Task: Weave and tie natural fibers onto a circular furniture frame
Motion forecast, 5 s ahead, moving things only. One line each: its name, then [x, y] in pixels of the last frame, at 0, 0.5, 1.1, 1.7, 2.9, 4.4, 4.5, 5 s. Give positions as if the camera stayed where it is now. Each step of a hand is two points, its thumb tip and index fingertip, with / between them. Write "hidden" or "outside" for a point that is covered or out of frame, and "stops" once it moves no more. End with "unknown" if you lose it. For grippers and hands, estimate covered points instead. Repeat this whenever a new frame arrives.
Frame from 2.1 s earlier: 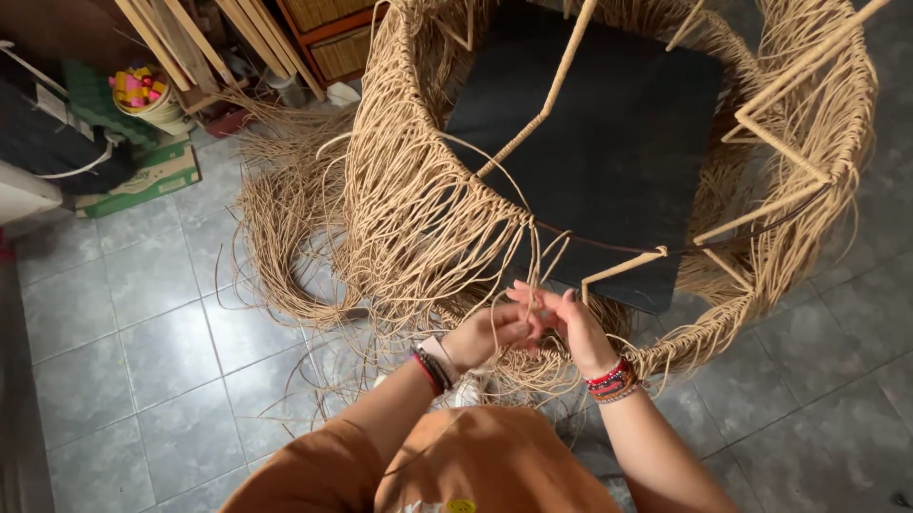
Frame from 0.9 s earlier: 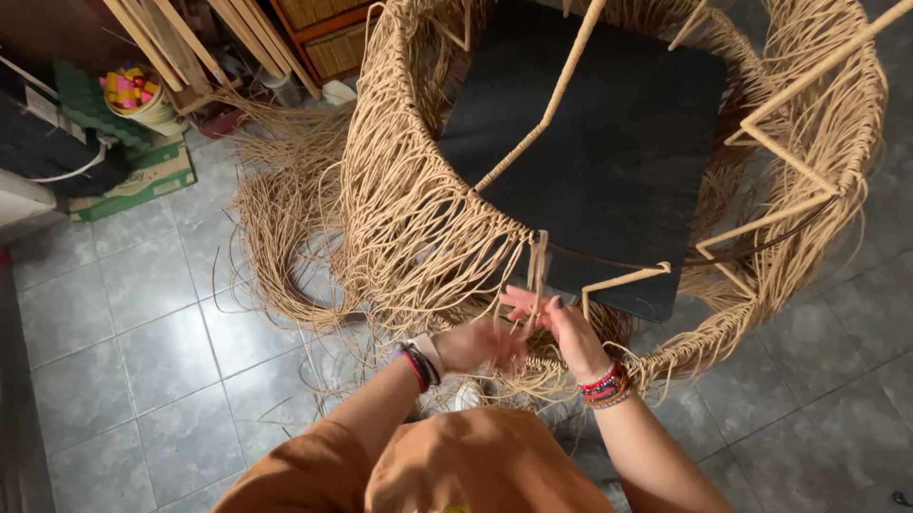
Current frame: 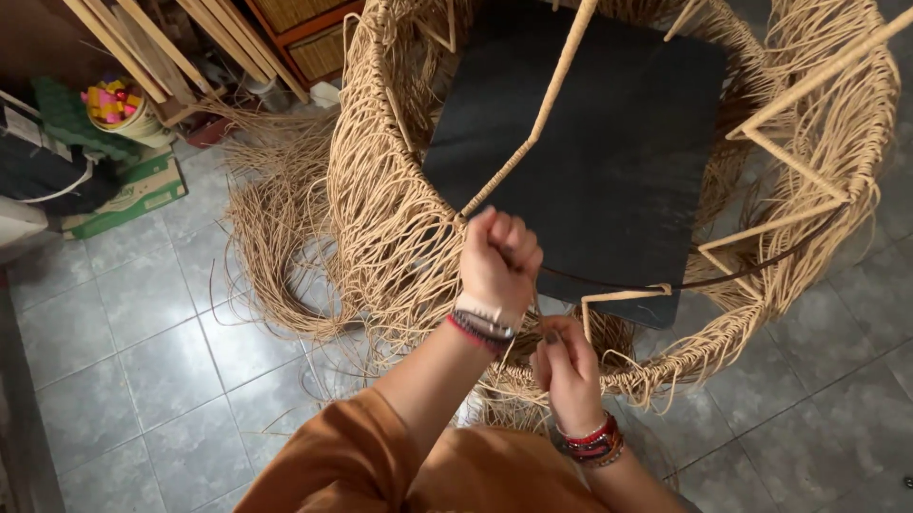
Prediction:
tan fiber strand: [538, 308] [531, 279] [529, 302] [516, 306] hidden hidden hidden hidden
left hand: [493, 211]/[489, 249] [476, 154]/[480, 187] [507, 357]/[499, 388] [421, 374]/[433, 394] outside outside outside outside
right hand: [548, 337]/[539, 335] [556, 351]/[540, 358] [514, 381]/[514, 396] [536, 270]/[529, 256] outside outside outside outside

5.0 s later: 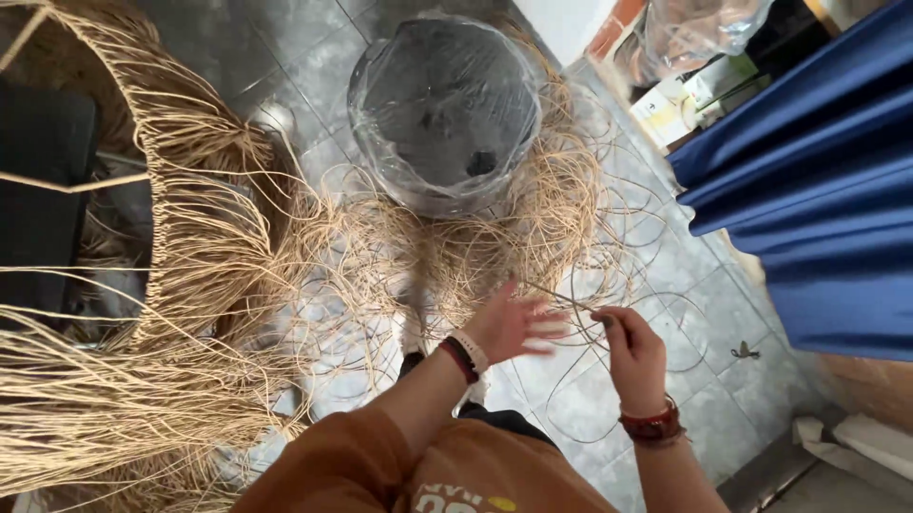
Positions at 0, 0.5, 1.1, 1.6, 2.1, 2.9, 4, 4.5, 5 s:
tan fiber strand with a flat tip: [573, 304] [595, 399] [553, 425] [566, 420] [588, 411] [648, 398] [657, 384] [619, 458] [616, 449]
left hand: [520, 273]/[541, 301] [600, 367]/[608, 365] [561, 290]/[573, 332] [576, 313]/[587, 320] [575, 394]/[578, 407] [636, 382]/[618, 395] [693, 290]/[706, 312] [686, 409]/[685, 420] [575, 439]/[560, 450]
right hand: [611, 320]/[598, 317] [620, 327]/[589, 338] [568, 395]/[581, 400] [579, 404]/[601, 418] [573, 338]/[555, 335] [635, 317]/[600, 316] [657, 404]/[642, 418] [663, 394]/[637, 388] [737, 450]/[739, 415]

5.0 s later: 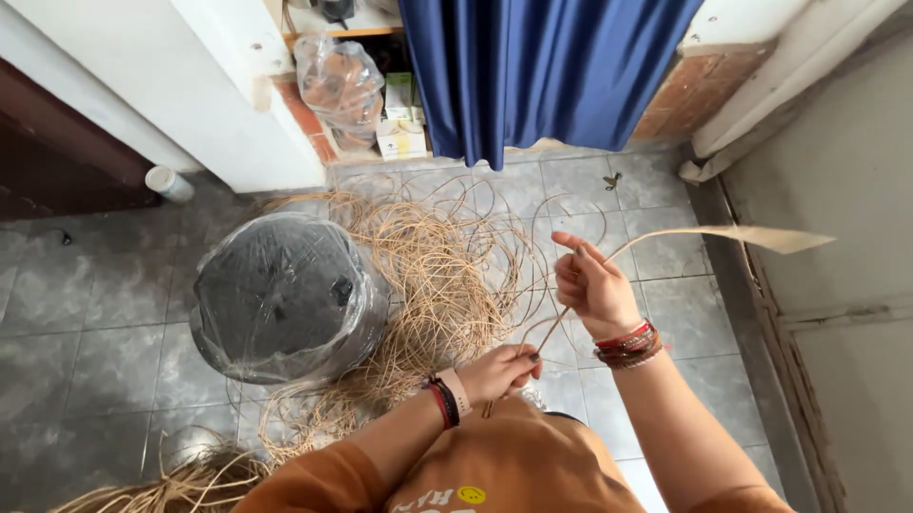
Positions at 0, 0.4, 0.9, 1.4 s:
tan fiber strand with a flat tip: [549, 331] [546, 337] [564, 321] [552, 302]
left hand: [536, 355]/[538, 371] [549, 355]/[555, 372] [566, 348]/[571, 354] [531, 222]/[556, 203]
right hand: [576, 254]/[557, 239] [539, 295]/[520, 298] [561, 288]/[539, 296] [561, 322]/[537, 333]

